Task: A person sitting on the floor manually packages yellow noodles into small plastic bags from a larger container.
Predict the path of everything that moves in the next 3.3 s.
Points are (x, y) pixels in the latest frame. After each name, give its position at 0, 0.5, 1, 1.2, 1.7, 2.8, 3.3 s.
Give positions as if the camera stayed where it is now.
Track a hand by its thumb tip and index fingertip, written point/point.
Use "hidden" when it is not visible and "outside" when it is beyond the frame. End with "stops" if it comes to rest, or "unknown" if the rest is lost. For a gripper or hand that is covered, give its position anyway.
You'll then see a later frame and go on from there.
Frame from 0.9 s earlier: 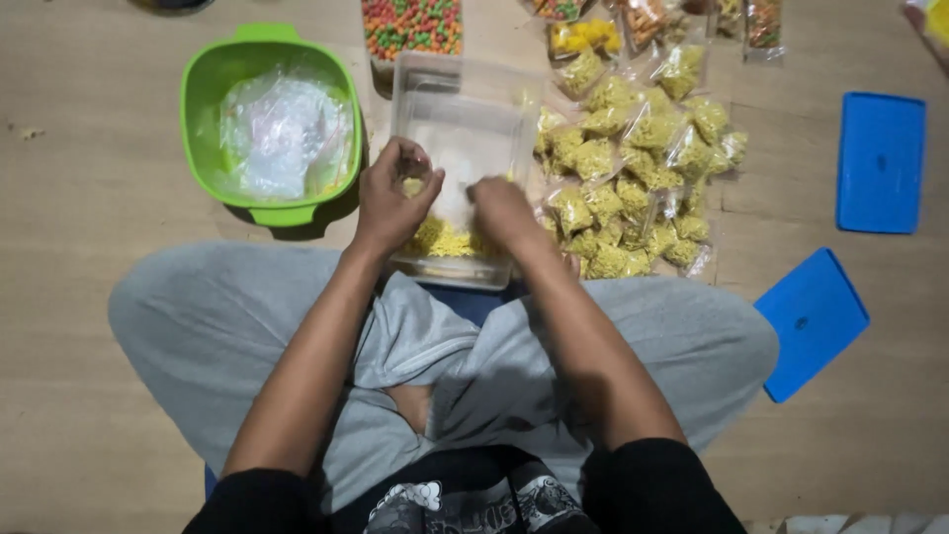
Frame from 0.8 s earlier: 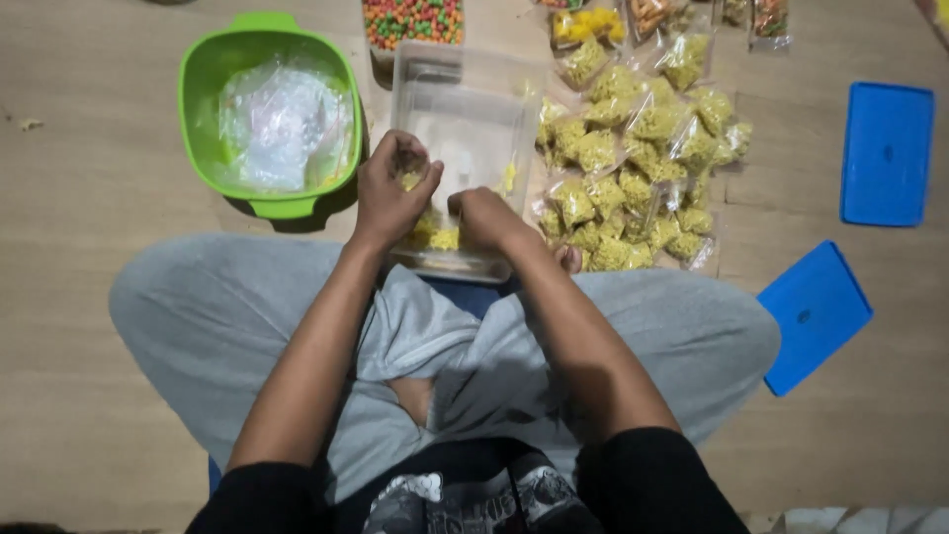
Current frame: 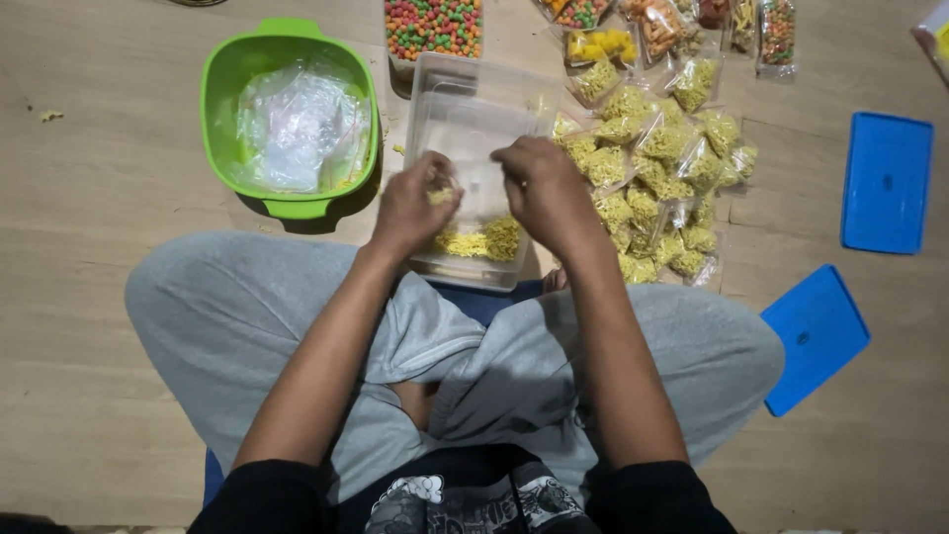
small clear spoon: (477, 177) (482, 193) (485, 208) (489, 179) (498, 209) (491, 171) hidden
left hand: (458, 199)/(453, 175) (461, 183)/(445, 165) (460, 192)/(450, 149) (468, 209)/(466, 159) (466, 180)/(446, 127) (455, 184)/(429, 124) (458, 178)/(428, 122)
right hand: (512, 171)/(488, 166) (462, 234)/(451, 230) (508, 199)/(498, 202) (519, 183)/(507, 180) (506, 191)/(491, 185) (522, 169)/(504, 157) (466, 226)/(459, 226)

